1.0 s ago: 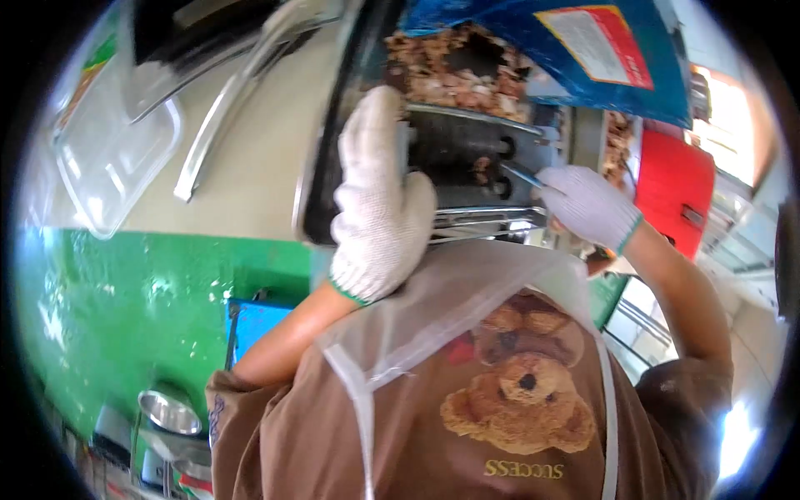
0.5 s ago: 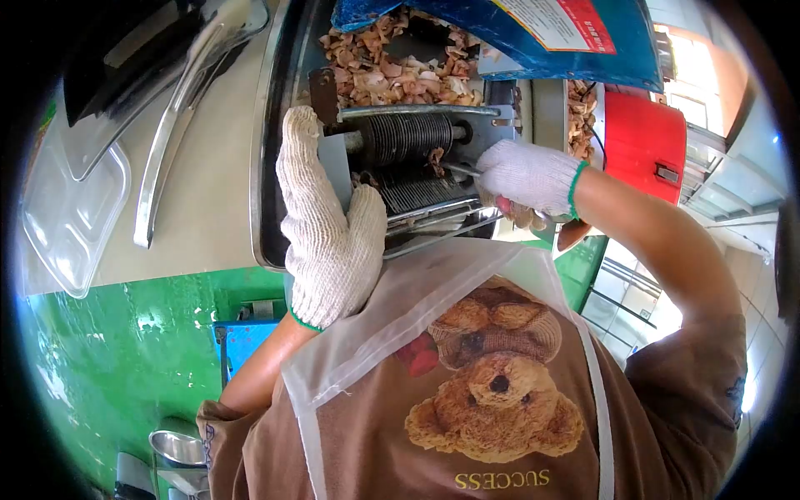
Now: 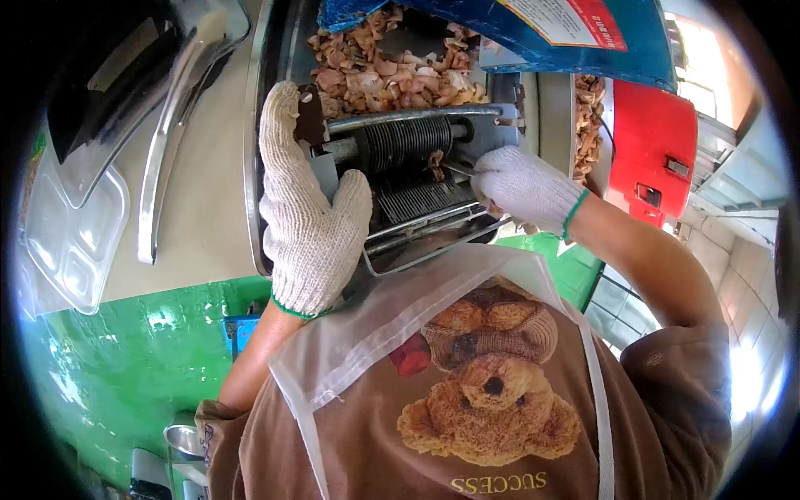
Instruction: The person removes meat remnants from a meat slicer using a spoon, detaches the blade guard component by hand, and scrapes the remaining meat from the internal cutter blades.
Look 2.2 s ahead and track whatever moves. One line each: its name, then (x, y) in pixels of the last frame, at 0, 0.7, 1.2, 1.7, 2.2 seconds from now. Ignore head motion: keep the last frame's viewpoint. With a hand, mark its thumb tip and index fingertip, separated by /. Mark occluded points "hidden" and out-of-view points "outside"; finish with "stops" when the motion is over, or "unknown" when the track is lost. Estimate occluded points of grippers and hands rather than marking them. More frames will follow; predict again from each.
left hand: (344, 179)/(283, 95) (342, 177)/(282, 96) (343, 176)/(280, 100) (339, 177)/(278, 100) (327, 177)/(283, 86)
right hand: (485, 199)/(487, 197) (474, 209)/(472, 203) stops

